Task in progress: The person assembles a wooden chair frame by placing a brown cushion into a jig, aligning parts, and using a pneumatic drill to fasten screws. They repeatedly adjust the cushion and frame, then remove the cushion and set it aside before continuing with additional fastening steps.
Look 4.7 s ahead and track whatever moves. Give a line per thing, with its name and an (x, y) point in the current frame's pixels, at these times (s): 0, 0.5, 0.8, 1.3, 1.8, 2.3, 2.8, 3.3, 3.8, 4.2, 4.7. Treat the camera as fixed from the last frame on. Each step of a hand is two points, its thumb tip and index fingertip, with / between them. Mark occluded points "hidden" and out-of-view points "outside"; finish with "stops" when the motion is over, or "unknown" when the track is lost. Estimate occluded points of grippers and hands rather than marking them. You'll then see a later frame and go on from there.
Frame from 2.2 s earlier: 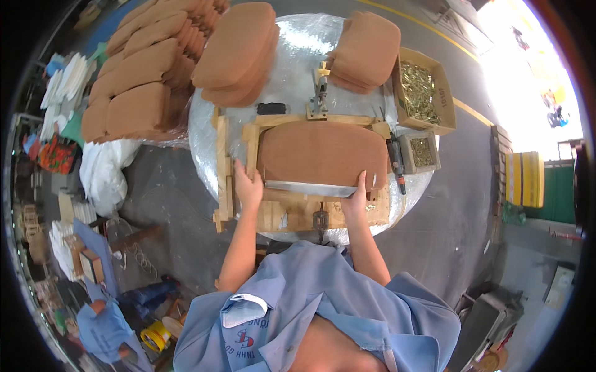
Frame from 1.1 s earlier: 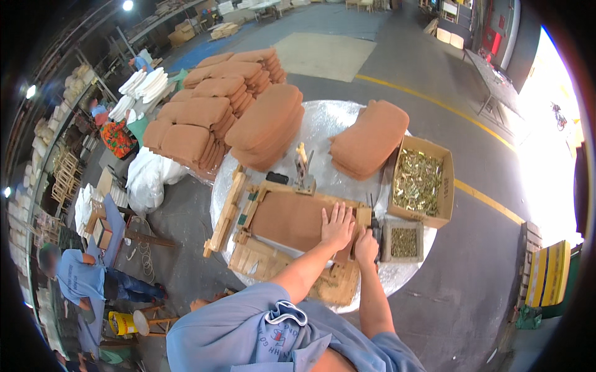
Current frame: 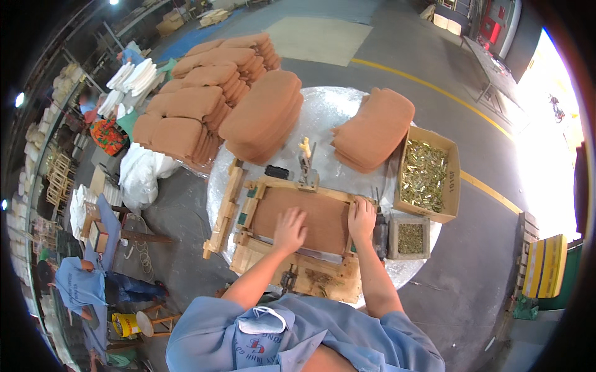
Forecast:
left hand: (302, 227)/(299, 211) (263, 222)/(257, 210) (259, 195)/(258, 191) (277, 190)/(274, 179) (275, 190)/(274, 181) (275, 187)/(272, 177) (281, 260)/(274, 241) (276, 254)/(275, 231) (269, 252)/(266, 232) (272, 268)/(277, 254) (280, 253)/(285, 242)
right hand: (352, 206)/(355, 202) (339, 206)/(344, 193) (340, 204)/(345, 192) (341, 210)/(346, 197) (341, 209)/(345, 195) (343, 209)/(349, 195) (333, 270)/(337, 255) (336, 274)/(338, 257) (336, 274)/(348, 262) (285, 307)/(291, 304) (279, 300)/(286, 300)

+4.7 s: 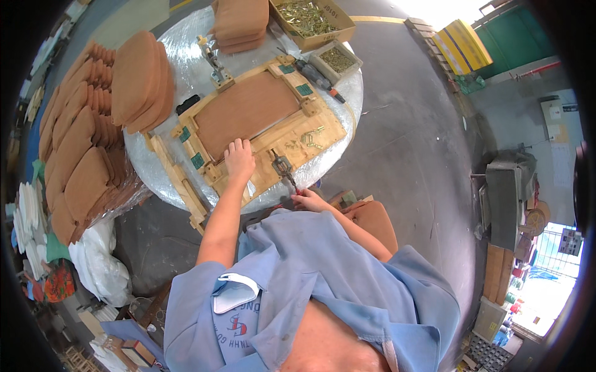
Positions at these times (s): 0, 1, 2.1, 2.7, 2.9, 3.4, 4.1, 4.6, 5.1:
red-handled toggle clamp: (283, 168) (269, 148) (274, 159) (279, 163) stops
left hand: (251, 158)/(246, 144) (252, 155)/(241, 126) (255, 161)/(242, 132) (231, 136)/(214, 123) (218, 132)/(203, 117) (220, 130)/(206, 116) (213, 107)/(203, 103) (207, 111)/(201, 115) (204, 108)/(199, 113)
right hand: (290, 196)/(294, 194) (265, 142)/(268, 141) (268, 152)/(271, 153) (280, 88)/(285, 85) (265, 79)/(265, 65) (264, 82)/(261, 71) (255, 73)/(260, 72) (255, 79)/(260, 78) (265, 87)/(265, 74)

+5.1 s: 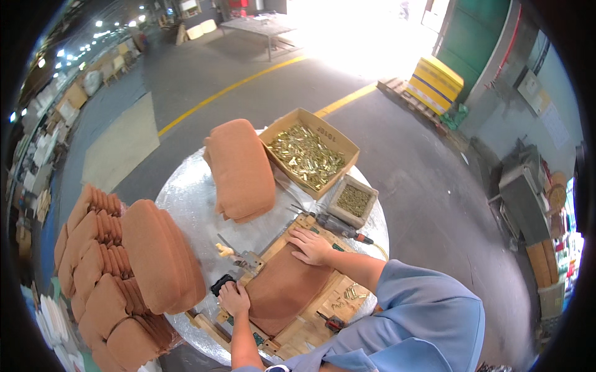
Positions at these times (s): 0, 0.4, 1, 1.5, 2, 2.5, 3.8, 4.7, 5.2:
long wooden clamping bar: (210, 330) (210, 330) (210, 330) (222, 332) (233, 361) (288, 307) (269, 260) (272, 270) (274, 274)
yellow-handled toggle clamp: (241, 259) (241, 259) (241, 259) (241, 259) (241, 259) (241, 259) (241, 259) (252, 243) (255, 249)
left hand: (239, 283)/(234, 287) (236, 287)/(233, 290) (241, 295)/(229, 293) (257, 351)/(234, 352) outside (286, 349)/(276, 331) (261, 291)/(255, 277) (268, 288)/(264, 280) (266, 290)/(261, 285)
right hand: (294, 254)/(290, 239) (294, 257)/(288, 243) (298, 273)/(294, 260) (356, 323)/(352, 316) (352, 310)/(352, 307) (350, 313)/(351, 311) (355, 315)/(356, 312) (204, 225)/(206, 212) (209, 234)/(222, 227)

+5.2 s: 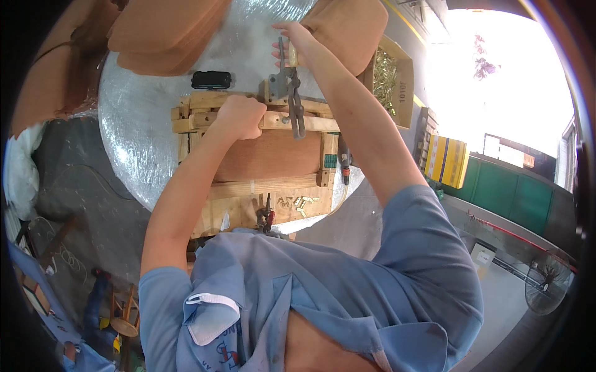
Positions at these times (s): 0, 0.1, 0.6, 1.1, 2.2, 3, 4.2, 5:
long wooden clamping bar: (261, 120) (262, 123) (251, 111) (263, 111) stops
left hand: (251, 128)/(251, 118) (252, 130)/(251, 120) (259, 140)/(257, 115) (211, 184)/(198, 163) (204, 183)/(189, 162) (201, 183)/(187, 163) (187, 154)/(180, 159) (184, 156)/(177, 161)
right hand: (272, 28)/(279, 37) (268, 33)/(272, 41) (334, 84)/(314, 80) (311, 210)/(315, 203) (315, 165)/(316, 164) (309, 194)/(315, 186) (310, 194)/(310, 192) (205, 147)/(212, 138)

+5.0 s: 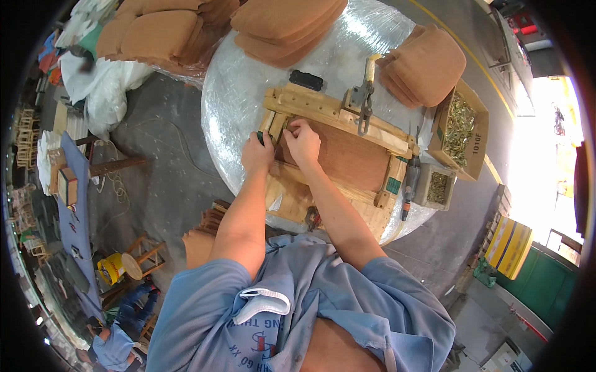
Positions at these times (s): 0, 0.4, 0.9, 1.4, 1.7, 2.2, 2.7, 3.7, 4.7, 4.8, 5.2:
gray pneumatic screwdriver: (411, 180) (411, 180) (411, 180) (411, 180) (411, 180) (411, 180) (411, 180) (411, 180) (406, 164) (406, 165) (405, 188)
left hand: (265, 132)/(257, 137) (262, 130)/(255, 135) (263, 128)/(253, 132) (262, 129)/(254, 134) (261, 128)/(253, 133) (262, 129)/(253, 133) (263, 127)/(253, 131) (319, 176)/(333, 175) (313, 162)/(306, 180) (310, 161)/(306, 179) (326, 173)/(323, 187)
right hand: (285, 131)/(293, 128) (288, 129)/(292, 128) (384, 166)/(387, 166) (386, 164)/(387, 160) (386, 160)/(387, 161) (369, 193)/(374, 196) (338, 207)/(343, 206) (349, 202)/(353, 200) (403, 175)/(413, 168) (403, 176)/(413, 169) (401, 199)/(415, 191)

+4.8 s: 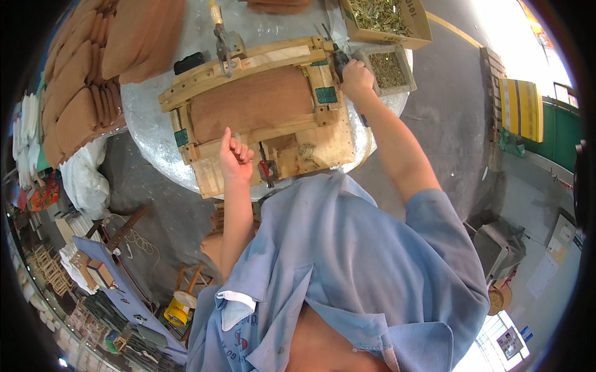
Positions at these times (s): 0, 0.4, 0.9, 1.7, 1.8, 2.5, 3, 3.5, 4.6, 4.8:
gray pneumatic screwdriver: (344, 68) (354, 91) (354, 153) (377, 175) (375, 168) (346, 147) (358, 156) (365, 169) (413, 129) (401, 99)
left hand: (224, 128)/(229, 146) (241, 130)/(247, 144) (357, 163)/(350, 167) (393, 198)/(394, 177) (392, 199)/(392, 177) (268, 184)/(273, 188) (276, 152)/(283, 151) (275, 136)/(283, 134) (284, 87)/(287, 88) (301, 83)/(298, 76)
right hand: (346, 80)/(352, 67) (353, 105)/(367, 88) (360, 179)/(367, 151) (419, 203)/(387, 155) (421, 189)/(394, 147) (341, 146)/(348, 134) (363, 154)/(370, 141) (379, 171)/(383, 156) (418, 124)/(433, 112) (390, 87)/(413, 80)

